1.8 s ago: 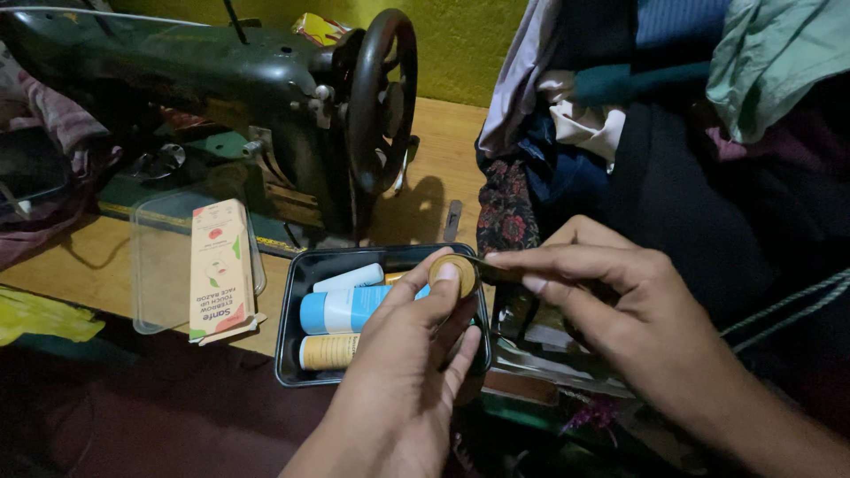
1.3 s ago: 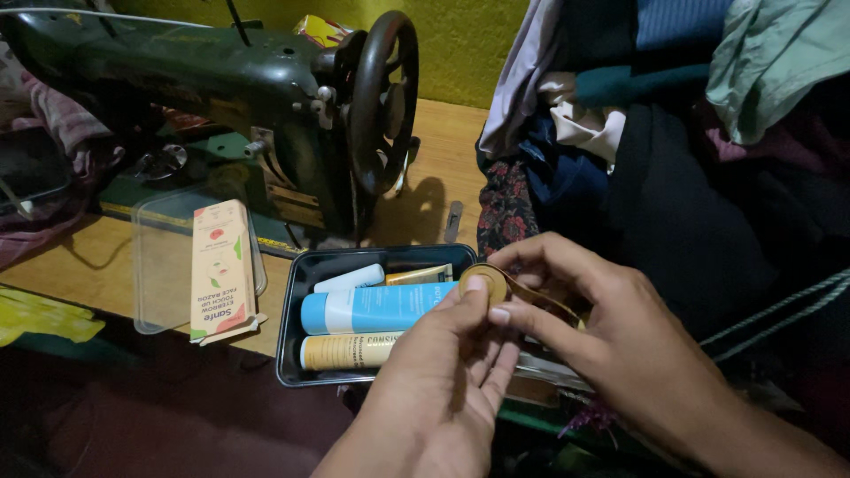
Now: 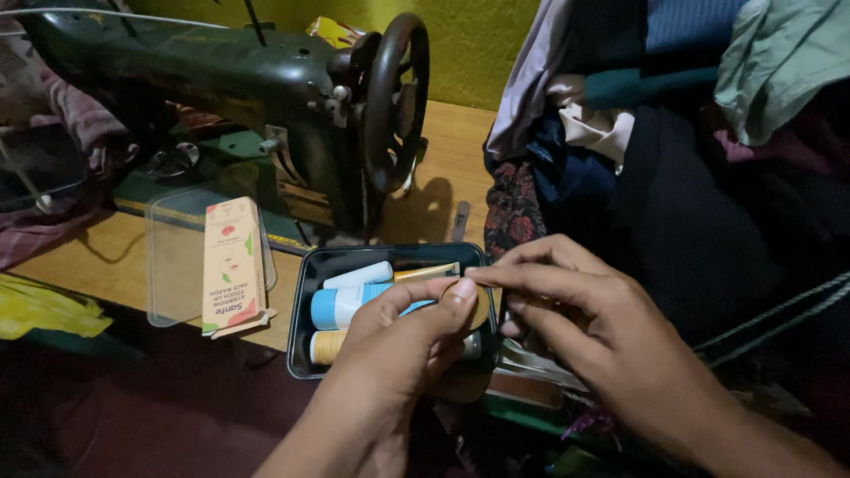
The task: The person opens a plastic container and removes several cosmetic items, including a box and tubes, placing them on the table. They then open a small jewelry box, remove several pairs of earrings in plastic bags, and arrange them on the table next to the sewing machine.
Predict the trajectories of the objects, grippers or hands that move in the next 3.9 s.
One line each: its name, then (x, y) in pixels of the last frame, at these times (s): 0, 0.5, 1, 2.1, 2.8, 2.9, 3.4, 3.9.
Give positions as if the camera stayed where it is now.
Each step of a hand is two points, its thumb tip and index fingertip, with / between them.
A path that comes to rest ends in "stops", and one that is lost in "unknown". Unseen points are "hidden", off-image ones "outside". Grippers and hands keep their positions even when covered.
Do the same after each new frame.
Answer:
yellow rolled measuring tape: (470, 304) (458, 298) (468, 288) (476, 316) (461, 318) (456, 307) (412, 297) (441, 306)
left hand: (467, 289)/(471, 291) (441, 292)/(446, 292) (452, 279)/(457, 274) (467, 305)/(473, 308) (451, 296)/(457, 311) (447, 281)/(456, 299) (398, 281)/(410, 287) (426, 297)/(431, 301)
right hand: (521, 308)/(476, 279) (506, 322)/(474, 275) (543, 303)/(495, 263) (482, 338)/(488, 315) (505, 318)/(484, 299) (510, 314)/(492, 288) (502, 342)/(507, 329) (497, 344)/(467, 284)

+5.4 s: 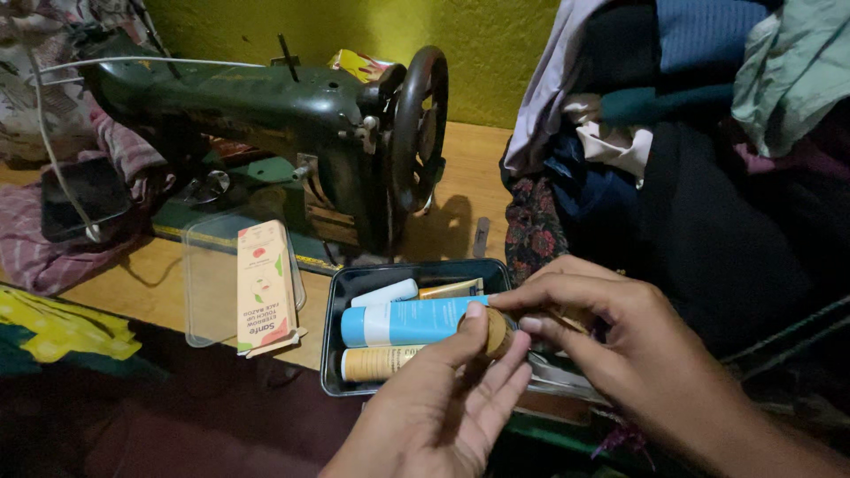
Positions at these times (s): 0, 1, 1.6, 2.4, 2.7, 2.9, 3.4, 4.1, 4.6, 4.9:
yellow rolled measuring tape: (490, 332) (496, 328) (463, 318) (466, 296) (474, 297) (460, 296) (427, 289) (425, 309) (428, 286) (426, 293)
left hand: (477, 310)/(486, 318) (482, 302)/(500, 319) (460, 283)/(471, 284) (433, 274)/(446, 278) (440, 271)/(457, 277) (435, 293)/(443, 272) (404, 264)/(415, 271) (427, 295)/(431, 299) (416, 271)/(434, 280) (412, 278)/(427, 287)
right hand: (526, 330)/(496, 304) (502, 359)/(500, 307) (505, 327)/(479, 294) (519, 314)/(522, 309) (539, 296)/(541, 264) (544, 296)/(511, 272) (449, 314)/(449, 269) (420, 331)/(419, 294) (460, 286)/(454, 268) (463, 301)/(457, 283)

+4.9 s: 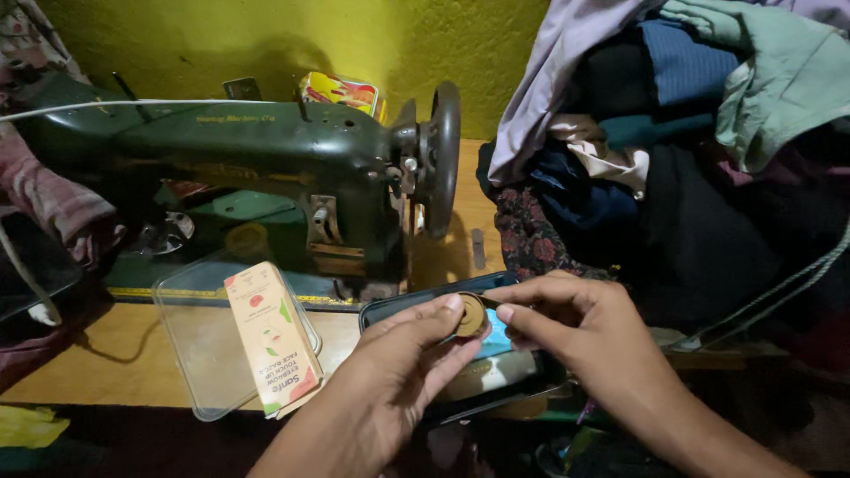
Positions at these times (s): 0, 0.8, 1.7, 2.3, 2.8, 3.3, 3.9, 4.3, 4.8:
yellow rolled measuring tape: (467, 315) (482, 308) (518, 314) (520, 333) (396, 308) (478, 299) (512, 306) stops
peach Sanfe razor box: (272, 337) (272, 337) (272, 337) (272, 337) (272, 337) (272, 337) (272, 337) (272, 337) (261, 322)
left hand: (453, 302)/(463, 307) (465, 296)/(479, 309) (504, 320)/(504, 336) (504, 319)/(492, 327) (382, 300)/(374, 294) (481, 300)/(457, 284) (512, 309)/(478, 304) (358, 309)/(307, 305) (308, 359)/(223, 334)
right hand: (508, 318)/(493, 300) (509, 339)/(496, 293) (502, 354)/(499, 275) (495, 377)/(501, 329) (541, 308)/(531, 279) (552, 307)/(540, 291) (587, 312)/(566, 302) (566, 300)/(549, 302) (557, 301)/(541, 300)

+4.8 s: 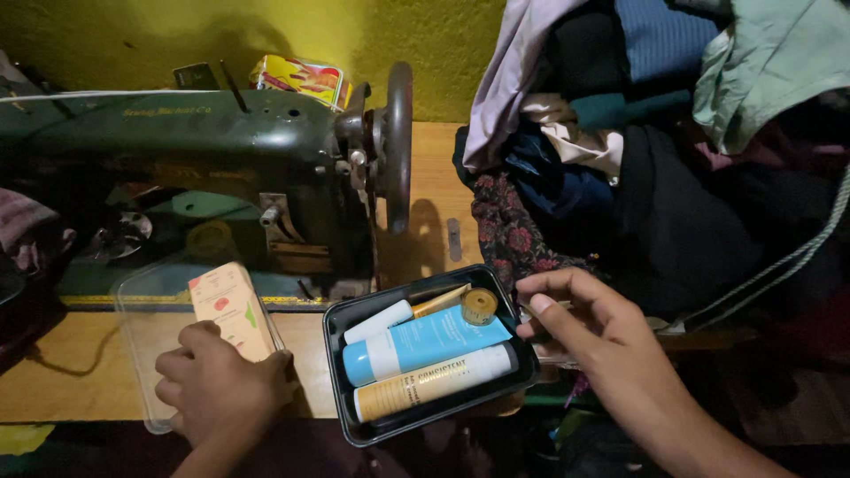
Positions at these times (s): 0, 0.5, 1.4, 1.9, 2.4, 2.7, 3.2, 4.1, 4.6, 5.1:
yellow rolled measuring tape: (478, 305) (478, 305) (478, 305) (478, 305) (468, 298) (474, 306) (472, 311) (547, 306) (564, 308) (554, 313)
peach Sanfe razor box: (235, 323) (268, 348) (454, 331) (407, 289) (387, 300) (392, 293) (408, 277) (448, 319) (462, 327) (456, 324)
left hand: (287, 358)/(197, 336) (297, 415)/(230, 360) (411, 389)/(426, 332) (365, 348)/(376, 298) (352, 377)/(360, 320) (357, 365)/(365, 310) (368, 342)/(376, 296) (381, 373)/(414, 315) (436, 370)/(438, 312) (430, 363)/(437, 312)
right hand: (536, 295)/(521, 293) (530, 298)/(515, 296) (518, 345)/(512, 321) (497, 311)/(490, 274) (508, 333)/(465, 297) (507, 329)/(472, 289) (487, 339)/(459, 289) (543, 332)/(542, 292) (552, 328)/(550, 292) (545, 335)/(540, 300)

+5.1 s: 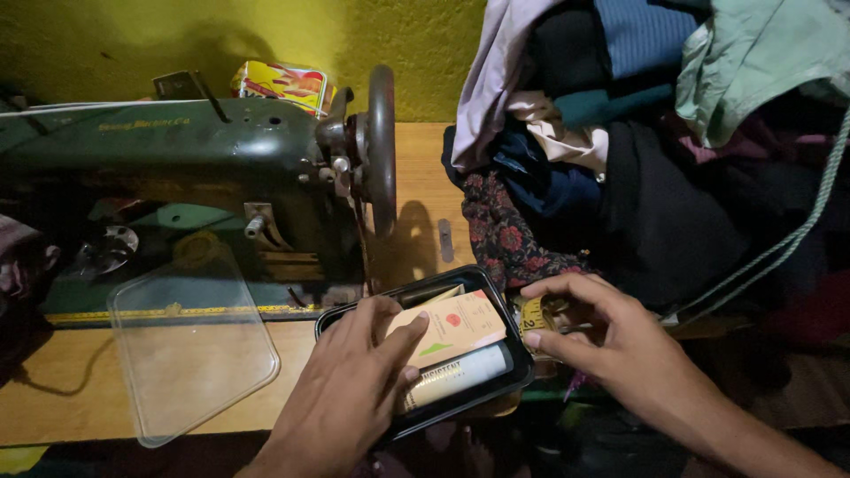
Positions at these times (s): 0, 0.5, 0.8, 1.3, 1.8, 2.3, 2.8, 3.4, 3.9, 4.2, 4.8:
yellow rolled measuring tape: (535, 316) (498, 311) (487, 322) (490, 366) (492, 362) (501, 379) (543, 406) (556, 401) (520, 299) (478, 290) (495, 317)
peach Sanfe razor box: (436, 333) (408, 339) stops
left hand: (415, 372)/(420, 319) (481, 329)/(455, 298) (499, 328)/(491, 326) (492, 350)/(471, 328) (495, 351)/(474, 321) (501, 366)/(503, 361) (542, 404)/(530, 368) (565, 404)/(554, 405) (509, 288)/(516, 281) (465, 273)/(469, 278) (488, 302)/(481, 312)
right hand: (528, 338)/(522, 302) (500, 336)/(484, 293) (492, 349)/(475, 307) (502, 346)/(491, 342) (528, 329)/(501, 318) (530, 326)/(521, 339) (527, 309)/(529, 319) (567, 276)/(548, 288) (601, 279)/(581, 277) (538, 313)/(520, 298) (532, 337)/(529, 313)

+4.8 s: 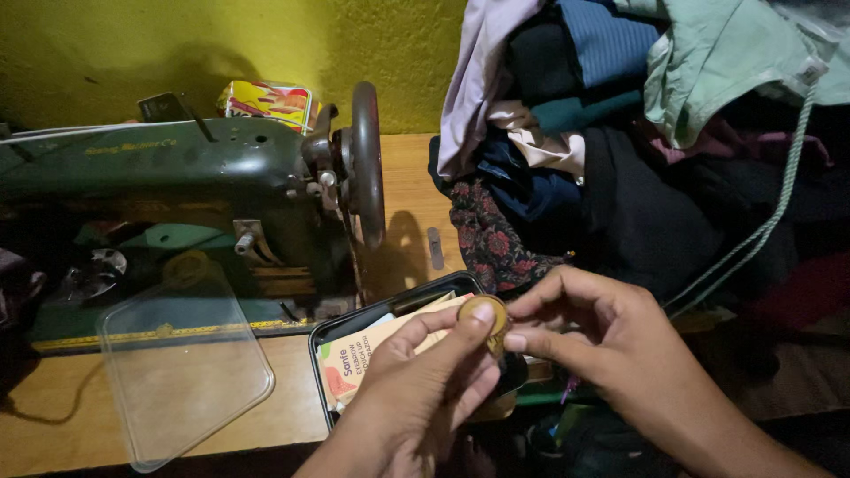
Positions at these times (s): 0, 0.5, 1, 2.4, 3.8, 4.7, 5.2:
yellow rolled measuring tape: (483, 320) (482, 370) (468, 363) (288, 368) (286, 360) hidden hidden
clear plastic lid: (185, 366) (185, 366) (185, 366) (185, 366) (148, 348) (468, 360) (459, 331)
left hand: (476, 305)/(471, 316) (466, 337)/(476, 369) (460, 364)/(476, 375) (309, 360)/(284, 339) outside/(23, 473) (323, 327)/(340, 316) (318, 342)/(315, 325)
right hand: (521, 338)/(517, 316) (491, 387)/(471, 345) (461, 408)/(479, 339) (390, 322)/(388, 298) (420, 321)/(412, 310) (564, 319)/(551, 315) (581, 315)/(573, 308)

